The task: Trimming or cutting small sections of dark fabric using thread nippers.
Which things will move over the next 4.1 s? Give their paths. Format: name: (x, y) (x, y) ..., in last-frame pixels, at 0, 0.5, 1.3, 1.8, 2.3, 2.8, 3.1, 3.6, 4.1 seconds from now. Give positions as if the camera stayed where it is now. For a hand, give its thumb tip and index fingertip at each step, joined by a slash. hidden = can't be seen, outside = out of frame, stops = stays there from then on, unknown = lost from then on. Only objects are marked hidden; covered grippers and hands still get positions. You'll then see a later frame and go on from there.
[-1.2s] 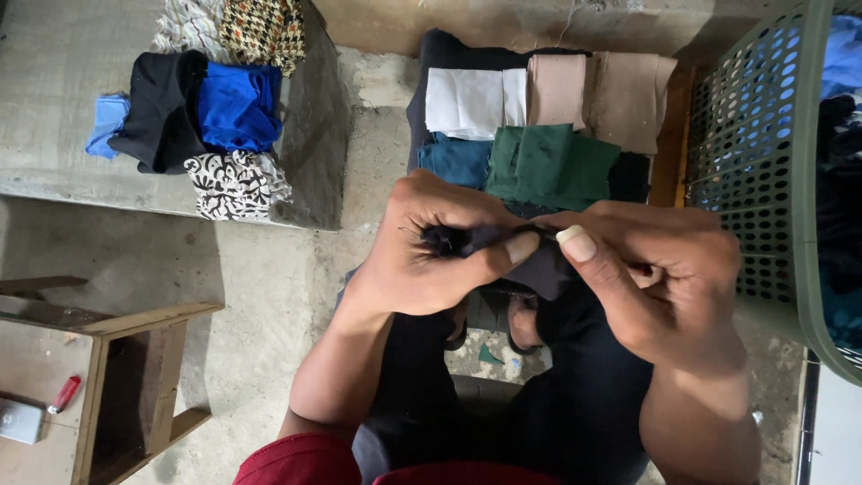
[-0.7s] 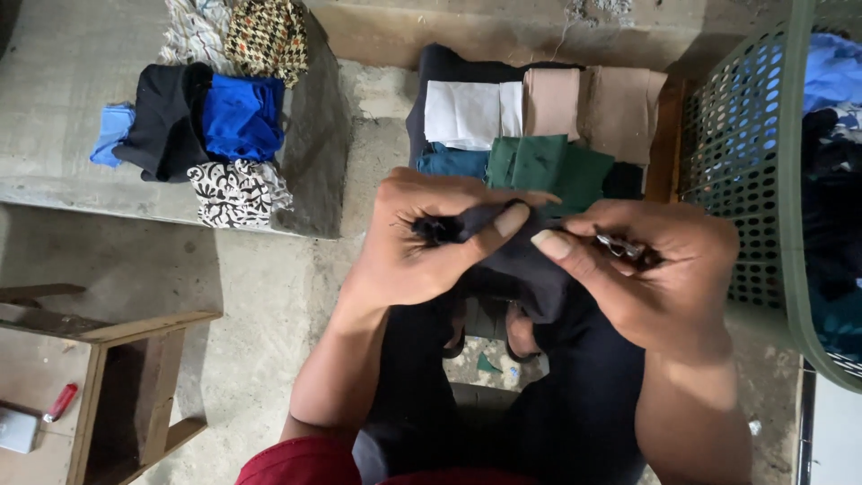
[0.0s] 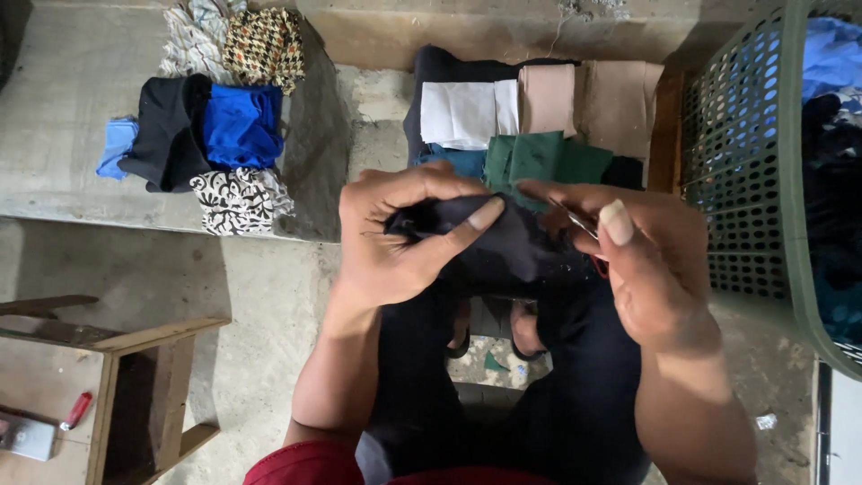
metal thread nippers: (587, 232) (621, 264) (623, 260) (625, 260) (622, 260) (565, 211) (604, 236) (633, 205) (583, 231)
left hand: (498, 208)/(488, 208) (511, 218)/(501, 211) (519, 216)/(506, 213) (516, 216)/(506, 213) (521, 220)/(511, 213) (512, 209)/(506, 210) (502, 199)/(499, 204) (485, 187)/(488, 186) (484, 208)/(484, 219)
right hand: (606, 219)/(543, 189) (559, 229)/(592, 284) (560, 217)/(581, 274) (565, 215)/(589, 275) (563, 212)/(589, 275) (583, 215)/(529, 191) (531, 221)/(535, 208) (568, 188)/(576, 195) (601, 211)/(536, 202)

